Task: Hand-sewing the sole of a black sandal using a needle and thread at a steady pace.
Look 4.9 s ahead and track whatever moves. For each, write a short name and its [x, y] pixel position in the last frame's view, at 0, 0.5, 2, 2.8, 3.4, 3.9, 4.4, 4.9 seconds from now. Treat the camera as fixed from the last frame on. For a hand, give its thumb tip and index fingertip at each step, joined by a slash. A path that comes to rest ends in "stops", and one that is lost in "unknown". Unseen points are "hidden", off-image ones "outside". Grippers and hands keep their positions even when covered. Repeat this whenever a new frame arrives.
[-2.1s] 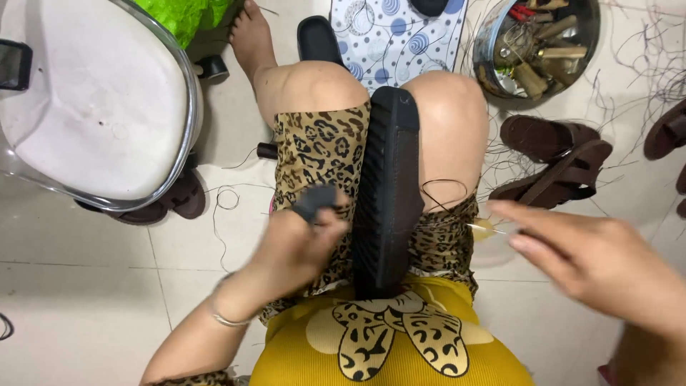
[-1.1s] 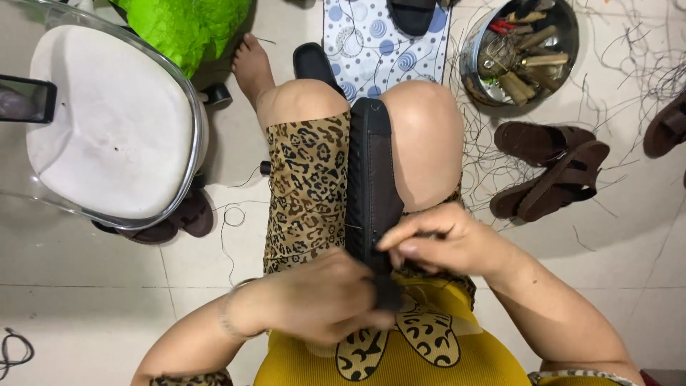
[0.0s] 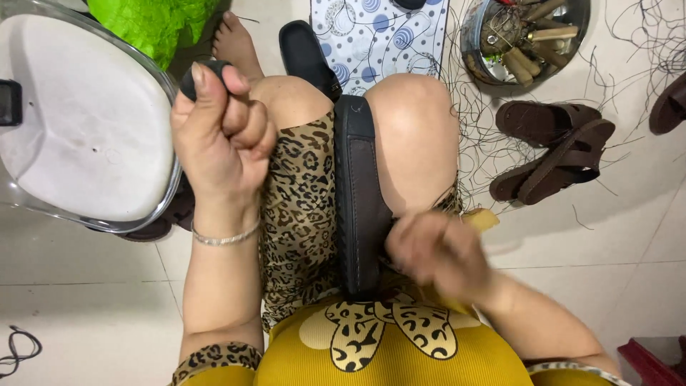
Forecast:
sewing awl needle: [445, 257] [424, 236] [502, 240] [444, 215] [624, 111] [554, 151] [484, 192] [409, 229]
black sewing thread: [442, 199] [423, 207] [395, 232] [404, 218] [437, 188] [408, 251] [425, 194] [425, 188]
left hand: [189, 76]/[235, 89] [294, 207]/[269, 149] [299, 224]/[295, 214] [389, 258]/[382, 270] [322, 218]/[325, 205] [310, 162]/[314, 138] [196, 118]/[208, 142] [356, 261]/[344, 170]
right hand: [409, 249]/[420, 262] [426, 249]/[394, 222] [495, 260]/[476, 201] [411, 225]/[407, 227] [600, 97]/[602, 96] [412, 265]/[412, 263] [448, 191]/[450, 164] [417, 246]/[389, 225]

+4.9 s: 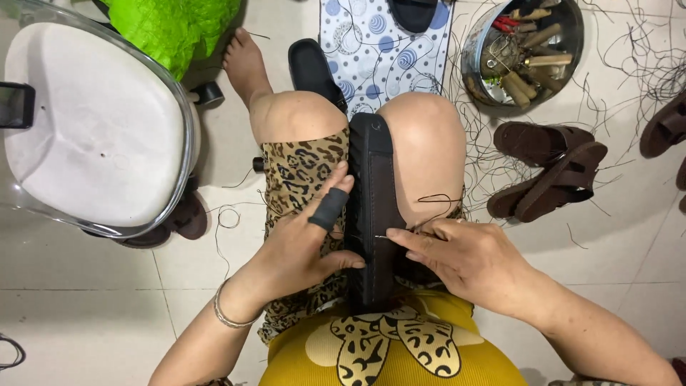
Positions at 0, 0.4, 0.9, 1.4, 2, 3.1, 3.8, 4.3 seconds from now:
black sandal with brown straps: [373, 212] [369, 208] [375, 216] [375, 216] [375, 216] [375, 216] [375, 216] [353, 206]
sewing awl needle: [413, 237] [398, 233] [397, 234] [471, 252] [439, 238] [453, 282] [457, 232] [406, 246]
black sewing thread: [433, 200] [433, 200] [425, 198] [447, 212] [402, 245] [408, 241] [439, 215] [442, 209]
left hand: [358, 269]/[349, 176] [361, 261]/[353, 173] [338, 246]/[342, 246] [343, 232]/[343, 225] [405, 288]/[396, 294] [319, 151]/[334, 130] [286, 234]/[292, 196] [328, 269]/[302, 202]
right hand: [420, 254]/[393, 233] [422, 254]/[396, 219] [401, 242]/[396, 214] [449, 269]/[437, 252] [411, 250]/[411, 259] [411, 286]/[406, 278] [432, 231]/[426, 193] [376, 248]/[374, 201]

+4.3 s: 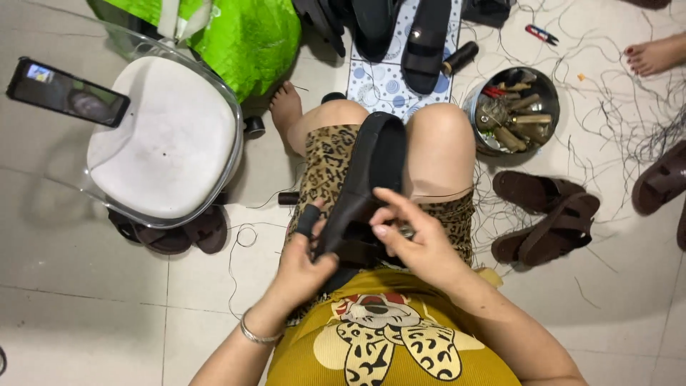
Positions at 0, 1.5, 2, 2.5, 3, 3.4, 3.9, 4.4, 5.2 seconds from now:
black sandal with brown straps: [361, 198] [373, 199] [392, 205] [390, 201] [391, 199] [390, 200] [388, 202] [390, 186] [390, 186]
sewing awl needle: [405, 229] hidden [431, 228] [426, 229] [425, 226] [423, 223] [407, 220] [411, 228] [455, 215]
black sewing thread: [434, 196] [458, 174] [426, 174] [426, 174] [426, 174] [426, 174] [426, 174] [370, 182] [421, 204]
left hand: [335, 260]/[318, 201] [347, 252]/[334, 205] [390, 287]/[391, 255] [387, 275]/[386, 248] [367, 255]/[371, 173] [372, 255]/[379, 172] [378, 251]/[380, 168] [350, 232]/[365, 222] [401, 246]/[387, 251]
right hand: [380, 230]/[379, 190] [543, 213]/[534, 209] [412, 226]/[409, 216] [404, 227]/[406, 227] [441, 245]/[424, 209] [429, 239]/[408, 216] [414, 229]/[412, 213] [414, 236]/[416, 206] [433, 221]/[434, 229]

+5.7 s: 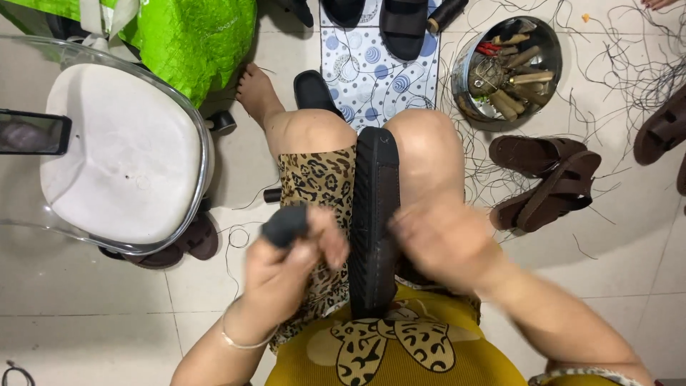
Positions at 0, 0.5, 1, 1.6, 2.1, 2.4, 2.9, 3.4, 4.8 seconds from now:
sewing awl needle: [441, 246] [431, 261] [425, 250] [418, 235] [421, 238] [382, 232] [395, 238] [453, 231] [471, 246]
black sewing thread: [381, 234] [402, 240] [416, 221] [441, 197] [441, 197] [441, 197] [367, 233] [413, 238] [413, 259]
left hand: [317, 239]/[335, 226] [361, 228]/[380, 217] [241, 96]/[266, 124] [361, 264]/[359, 172] [367, 260]/[358, 168] [366, 261]/[356, 169] [364, 248]/[368, 234] [397, 273]/[390, 272] [380, 296]/[348, 299]
right hand: [400, 222]/[398, 232] [422, 269]/[410, 248] [436, 228]/[430, 240] [428, 252]/[399, 232] [437, 260]/[397, 225] [389, 233]/[386, 217] [405, 243]/[401, 216] [421, 242]/[418, 244] [439, 250]/[457, 263]

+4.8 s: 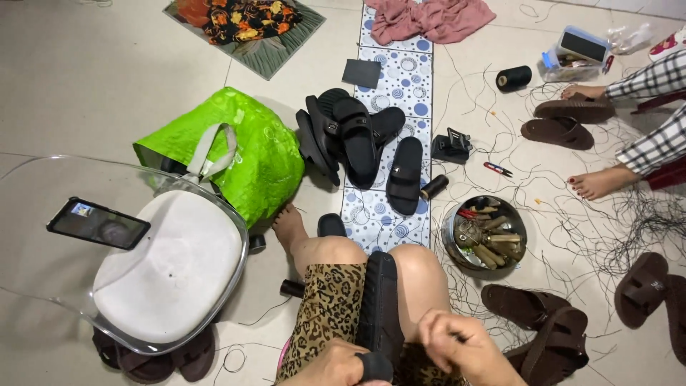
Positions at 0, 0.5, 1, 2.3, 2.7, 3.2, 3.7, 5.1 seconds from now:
black sandal with brown straps: [381, 320] [381, 320] [381, 320] [381, 320] [376, 314] [377, 307] [383, 302] [383, 302]
sewing awl needle: [459, 337] [438, 347] hidden [429, 333] [413, 321] [420, 324] [402, 317] [426, 301]
black sewing thread: [412, 345] [403, 352] [465, 317] [432, 313] [432, 313] [432, 313] [368, 318] [401, 321]
left hand: [383, 381]/[354, 382] outside [353, 334]/[354, 331] [363, 331]/[357, 260] [368, 347]/[367, 263] [377, 339]/[369, 261] [347, 330]/[348, 315] [393, 358]/[385, 360]
right hand: [432, 337]/[449, 355] [422, 350]/[422, 362] [592, 263]/[592, 265] [428, 350]/[404, 320] [423, 341]/[394, 317] [431, 343]/[400, 307] [403, 326]/[399, 297] [417, 312]/[401, 307]

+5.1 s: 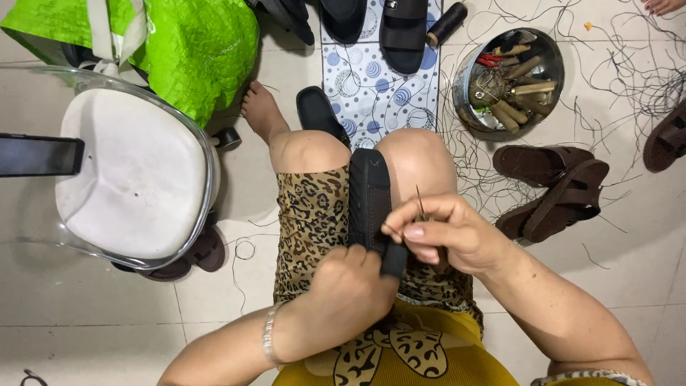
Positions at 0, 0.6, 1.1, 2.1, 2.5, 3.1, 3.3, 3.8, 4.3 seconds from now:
black sandal with brown straps: [371, 223] [371, 223] [371, 223] [364, 235] [357, 229] [347, 227] stops
sewing awl needle: [422, 219] [382, 252] [438, 263] [417, 239] [417, 238] [398, 229] [392, 234] [433, 222] [459, 224]
black sewing thread: [394, 236] [361, 253] [402, 257] [432, 209] [432, 209] [427, 201] [433, 208] [409, 236] [426, 247]
left hand: [386, 280]/[376, 284] [303, 246]/[319, 251] [354, 235]/[374, 228] [356, 269]/[348, 176] [359, 263]/[348, 173] [316, 266]/[328, 250] [359, 257]/[363, 237] [386, 279]/[382, 280] [392, 320]/[348, 316]
right hand: [411, 233]/[392, 228] [376, 241]/[373, 243] [415, 272]/[398, 233] [420, 256]/[390, 234] [430, 258]/[387, 227] [397, 238]/[392, 207] [398, 238]/[393, 204] [409, 236]/[412, 240] [460, 230]/[447, 233]

